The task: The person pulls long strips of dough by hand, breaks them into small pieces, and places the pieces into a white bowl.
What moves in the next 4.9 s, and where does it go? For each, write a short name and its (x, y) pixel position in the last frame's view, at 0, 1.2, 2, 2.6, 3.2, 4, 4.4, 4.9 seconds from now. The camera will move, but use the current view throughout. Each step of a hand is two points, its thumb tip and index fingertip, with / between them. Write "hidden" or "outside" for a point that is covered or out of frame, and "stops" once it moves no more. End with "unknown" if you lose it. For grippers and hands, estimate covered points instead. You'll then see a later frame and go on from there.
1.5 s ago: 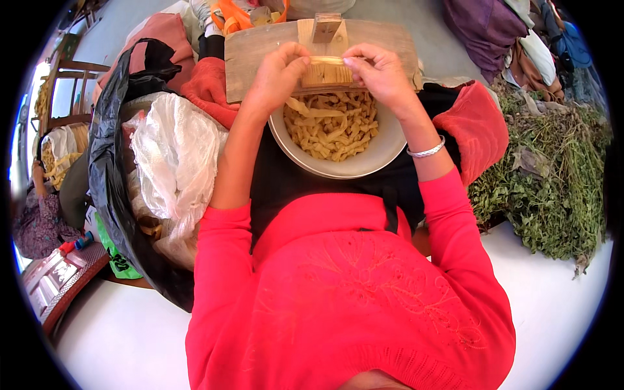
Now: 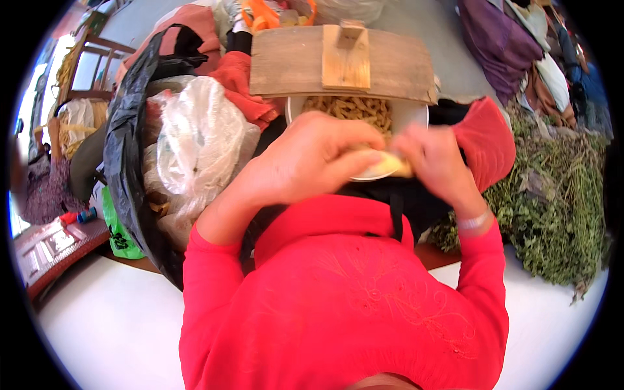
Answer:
long pale yellow dough strip: (388, 165) (358, 127) (367, 112) (360, 121) (361, 114) (320, 62) (354, 111) (379, 141)
left hand: (377, 161)/(379, 154) (361, 131)/(363, 120) (351, 122)/(356, 120) (355, 132)/(349, 136) (349, 105)/(347, 120) (325, 65)/(326, 64) (364, 122)/(361, 121) (372, 155)/(359, 159)
right hand: (391, 154)/(395, 156) (356, 131)/(348, 131) (383, 105)/(389, 95) (366, 122)/(365, 113) (376, 111)/(372, 112) (367, 82)/(360, 74) (367, 133)/(367, 127) (387, 110)/(392, 113)

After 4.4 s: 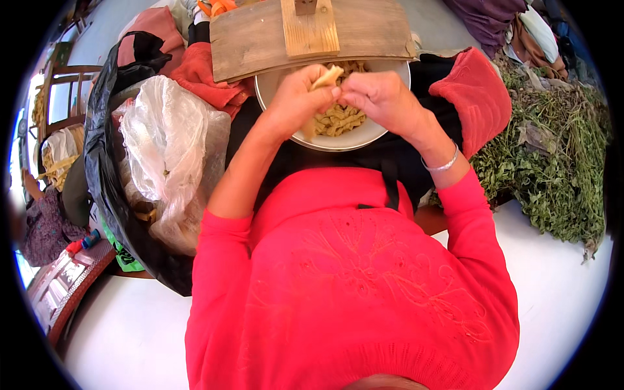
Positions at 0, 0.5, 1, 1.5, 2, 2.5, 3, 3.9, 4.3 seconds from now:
long pale yellow dough strip: (327, 78) (358, 106) (420, 72) (340, 92) (337, 78) (333, 91) (315, 43) (349, 81) (507, 258)
left hand: (339, 88)/(336, 88) (354, 122)/(341, 129) (393, 99)/(410, 60) (326, 97)/(333, 86) (332, 79)/(330, 75) (306, 101)/(309, 93) (299, 48)/(303, 46) (341, 85)/(350, 98) (485, 280)/(481, 231)
right hand: (344, 99)/(343, 93) (361, 72)/(367, 74) (397, 63)/(387, 35) (333, 91)/(335, 104) (339, 87)/(336, 82) (337, 72)/(337, 56) (334, 36)/(330, 38) (342, 50)/(357, 59) (471, 172)/(465, 159)

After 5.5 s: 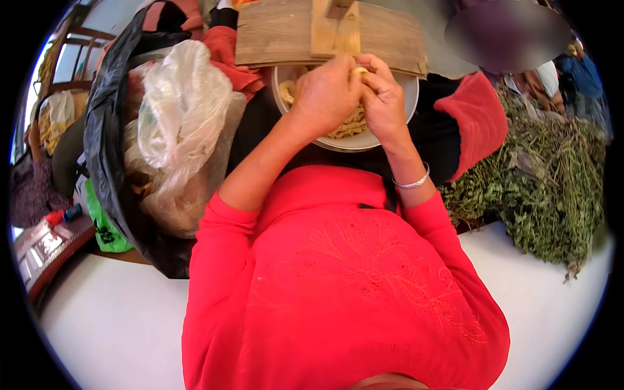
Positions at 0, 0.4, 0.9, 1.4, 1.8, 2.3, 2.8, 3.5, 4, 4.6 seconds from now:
long pale yellow dough strip: (359, 72) (340, 101) (354, 82) (338, 38) (335, 61) (437, 158) (394, 71) (358, 87) (343, 102) (350, 89)
left hand: (356, 76)/(350, 73) (327, 110)/(329, 109) (345, 81)/(341, 80) (319, 34)/(322, 34) (323, 63)/(320, 63) (429, 116)/(425, 113) (389, 98)/(394, 89) (356, 95)/(348, 85) (322, 111)/(323, 112) (340, 87)/(336, 86)
right hand: (353, 82)/(349, 78) (361, 88)/(359, 81) (367, 77)/(361, 78) (358, 37)/(354, 38) (356, 49)/(356, 44) (422, 182)/(401, 171) (389, 64)/(388, 51) (352, 96)/(347, 93) (364, 96)/(362, 91) (358, 91)/(351, 89)

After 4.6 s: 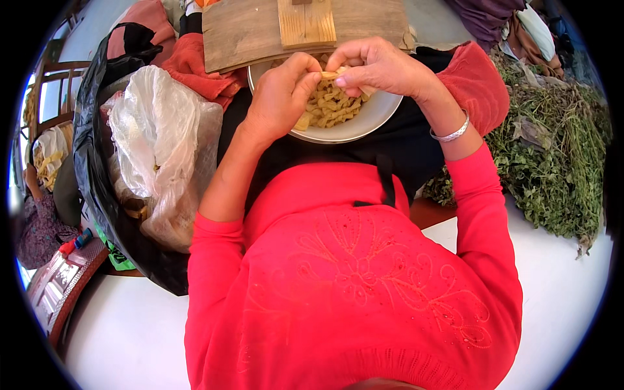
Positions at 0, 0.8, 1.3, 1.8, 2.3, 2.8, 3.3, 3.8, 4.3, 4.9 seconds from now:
long pale yellow dough strip: (329, 75) (303, 23) (335, 71) (401, 39) (344, 78) (346, 65) (321, 91) (337, 78) (329, 91) (310, 41)
left hand: (317, 75)/(314, 74) (283, 23)/(286, 24) (328, 73)/(332, 83) (392, 82)/(399, 49) (330, 86)/(335, 70) (338, 69)/(334, 67) (300, 102)/(297, 101) (330, 92)/(326, 82) (322, 88)/(322, 105) (290, 35)/(295, 40)
right hand: (336, 77)/(330, 74) (325, 18)/(323, 17) (329, 42)/(346, 48) (386, 31)/(370, 9) (335, 74)/(329, 84) (344, 76)/(341, 69) (361, 72)/(362, 53) (348, 81)/(343, 69) (342, 90)/(331, 76) (334, 38)/(327, 35)

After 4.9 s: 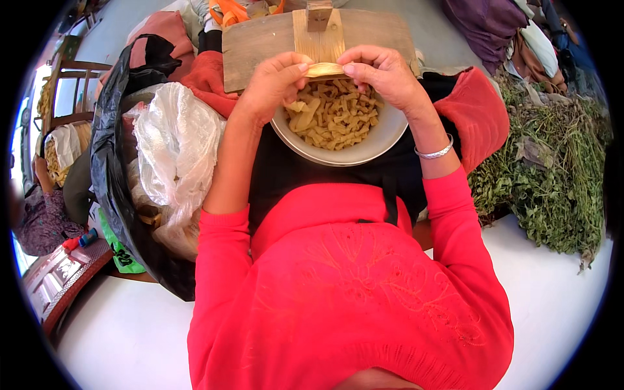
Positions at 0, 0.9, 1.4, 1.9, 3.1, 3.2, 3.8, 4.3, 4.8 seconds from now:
long pale yellow dough strip: (324, 69) (352, 98) (388, 86) (346, 101) (340, 105) (340, 107) (343, 102) (320, 50) (313, 57)
left hand: (306, 63)/(310, 68) (347, 105)/(350, 115) (386, 117)/(398, 97) (332, 112)/(336, 102) (325, 113)/(324, 108) (323, 109)/(322, 105) (336, 98)/(335, 104) (304, 50)/(305, 52) (322, 64)/(328, 60)
right hand: (346, 67)/(340, 64) (351, 64)/(362, 72) (386, 85)/(370, 65) (347, 102)/(352, 108) (348, 109)/(345, 108) (353, 114)/(353, 113) (355, 109)/(356, 108) (344, 47)/(345, 47) (347, 89)/(344, 90)

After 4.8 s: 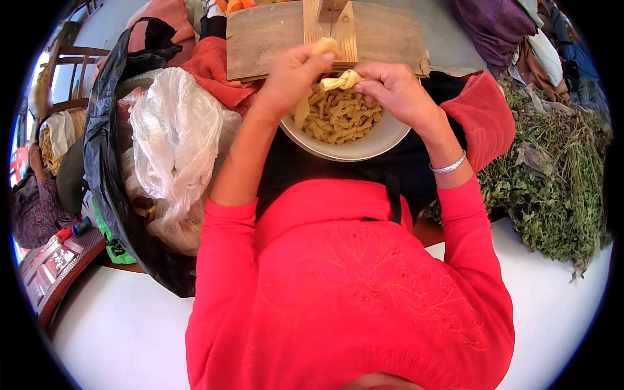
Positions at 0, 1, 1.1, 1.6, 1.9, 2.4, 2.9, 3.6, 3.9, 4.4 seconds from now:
long pale yellow dough strip: (323, 50) (332, 103) (337, 100) (339, 111) (338, 107) (305, 77) (323, 130) (396, 60) (353, 67) (332, 84)
left hand: (331, 57)/(338, 54) (329, 107)/(330, 109) (330, 107)/(330, 107) (335, 114)/(333, 120) (344, 110)/(341, 120) (317, 76)/(325, 69) (372, 146)/(373, 144) (400, 88)/(402, 70) (351, 83)/(357, 82) (323, 97)/(327, 99)
right hand: (356, 84)/(352, 85) (362, 109)/(366, 98) (362, 108)/(365, 97) (372, 111)/(368, 99) (357, 105)/(353, 107) (358, 95)/(347, 87) (352, 133)/(360, 120) (387, 57)/(382, 34) (361, 61)/(354, 40) (346, 76)/(332, 82)

